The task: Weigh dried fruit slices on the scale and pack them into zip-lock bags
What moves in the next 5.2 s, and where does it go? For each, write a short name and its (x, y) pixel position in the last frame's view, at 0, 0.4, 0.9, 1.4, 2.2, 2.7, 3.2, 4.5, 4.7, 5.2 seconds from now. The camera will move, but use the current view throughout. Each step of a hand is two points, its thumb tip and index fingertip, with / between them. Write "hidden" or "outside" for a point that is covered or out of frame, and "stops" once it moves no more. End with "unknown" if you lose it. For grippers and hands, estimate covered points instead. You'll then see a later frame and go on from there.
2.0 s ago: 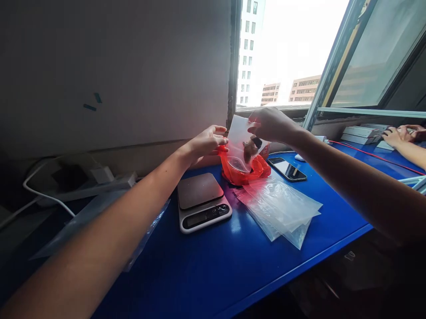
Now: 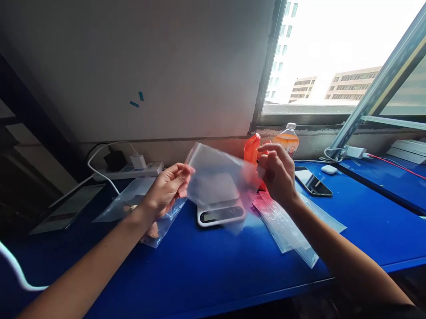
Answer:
clear zip-lock bag: (220, 184) (217, 259) (211, 237) (214, 233) (218, 266) (222, 284) (208, 267) (301, 238) (302, 238) (305, 227)
left hand: (198, 171)/(194, 175) (210, 212)/(205, 218) unknown
right hand: (265, 150)/(258, 152) (226, 201)/(238, 207) (230, 202)/(238, 208) (231, 197)/(237, 204) (215, 231)/(209, 221) (220, 230)/(212, 227) (220, 215)/(219, 215) (303, 197)/(303, 201) (293, 199)/(294, 202) (298, 182)/(299, 174)

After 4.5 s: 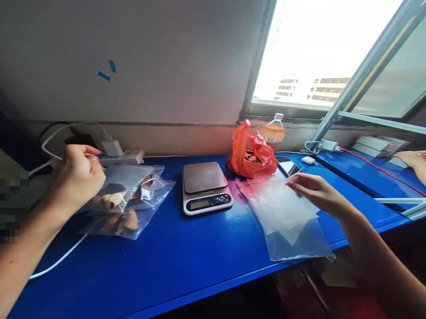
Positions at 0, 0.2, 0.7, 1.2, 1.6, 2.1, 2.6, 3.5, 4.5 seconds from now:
clear zip-lock bag: (290, 220) (291, 220) (292, 209) stops
clear zip-lock bag: (120, 188) (120, 188) (120, 188) (139, 187) (188, 204) (186, 221) (189, 235) (183, 251) (187, 243)
left hand: (102, 162)/(104, 150) (92, 169)/(90, 158) (115, 174)/(103, 166) (137, 178)/(139, 158) (183, 191)/(204, 168) (196, 202)/(211, 189) (204, 213)/(212, 211) (199, 233)/(199, 237) (198, 218)/(200, 219)
right hand: (291, 183)/(290, 188) (281, 186)/(281, 190) (285, 170)/(286, 163) (193, 214)/(187, 199) (205, 189)/(201, 197) (206, 189)/(207, 203) (210, 209)/(213, 221) (202, 233)/(209, 246) (204, 216)/(209, 232)

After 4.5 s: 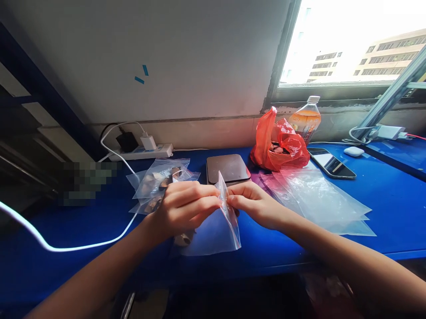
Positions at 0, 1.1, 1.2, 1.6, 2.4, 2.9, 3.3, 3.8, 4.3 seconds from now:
clear zip-lock bag: (208, 227) (202, 218) (204, 219) (193, 212) (191, 165) (346, 130) (298, 124) (285, 127) (323, 89)
left hand: (218, 205)/(219, 206) (210, 193)/(215, 190) (210, 193)/(211, 192) (205, 187)/(203, 188) (146, 157)/(137, 185) (177, 163)/(164, 184) (194, 178)/(184, 192) (195, 181)/(190, 190) (203, 184)/(204, 180)
right hand: (224, 204)/(228, 219) (230, 197)/(232, 203) (225, 197)/(224, 192) (213, 236)/(223, 222) (205, 214)/(209, 193) (341, 147)/(352, 149) (302, 126)/(312, 121) (294, 110)/(306, 123) (347, 84)/(326, 105)

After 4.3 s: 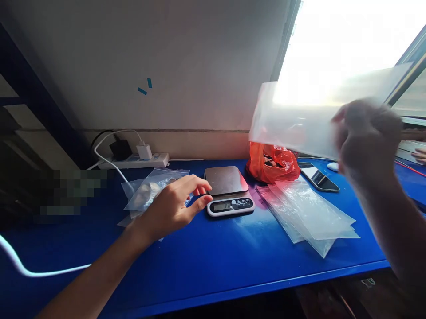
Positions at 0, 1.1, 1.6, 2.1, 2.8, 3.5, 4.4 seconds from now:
clear zip-lock bag: (316, 115) (233, 267) (235, 246) (236, 250) (230, 257) (243, 271) (235, 273)
left hand: (211, 196)/(209, 192) (221, 212)/(212, 218) (202, 204)/(196, 216) (205, 205)/(202, 216) (208, 203)/(207, 213) (223, 218)/(219, 227) (223, 218)/(224, 222)
right hand: (335, 113)/(318, 128) (251, 213)/(267, 218) (251, 199)/(257, 212) (246, 200)/(249, 212) (242, 210)/(235, 207) (233, 222)/(226, 213) (232, 222)/(225, 210)

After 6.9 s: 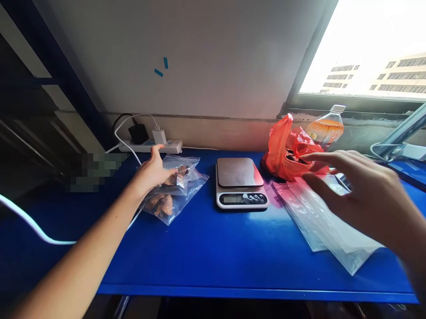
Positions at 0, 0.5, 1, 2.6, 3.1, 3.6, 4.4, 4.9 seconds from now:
zip-lock bag of dried fruit slices: (174, 175) (175, 175) (222, 205) (205, 232) (206, 232) (205, 235) (206, 233) (201, 237)
left hand: (178, 172)/(163, 150) (168, 165)/(164, 150) (201, 185)/(213, 168) (225, 206)/(231, 213) (225, 206)/(228, 212) (226, 207)/(231, 214) (226, 207)/(230, 215) (225, 212)/(228, 220)
right hand: (305, 179)/(302, 167) (247, 213)/(243, 212) (254, 192)/(246, 199) unknown

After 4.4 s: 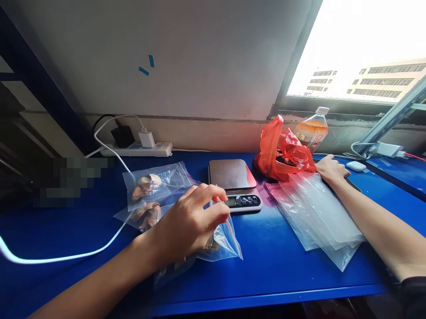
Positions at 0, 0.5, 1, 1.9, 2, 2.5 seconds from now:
zip-lock bag of dried fruit slices: (198, 243) (195, 247) (195, 244) (207, 246) (201, 251) (190, 263)
left hand: (219, 212)/(224, 220) (218, 217)/(222, 225) (213, 209)/(218, 217) (217, 214)/(219, 225) (215, 210)/(220, 215) (209, 214)/(210, 206)
right hand: (307, 161)/(330, 159) (307, 163)/(330, 158) (319, 166)/(316, 150) (238, 216)/(241, 216) (228, 228)/(230, 221) (225, 229)/(234, 236)

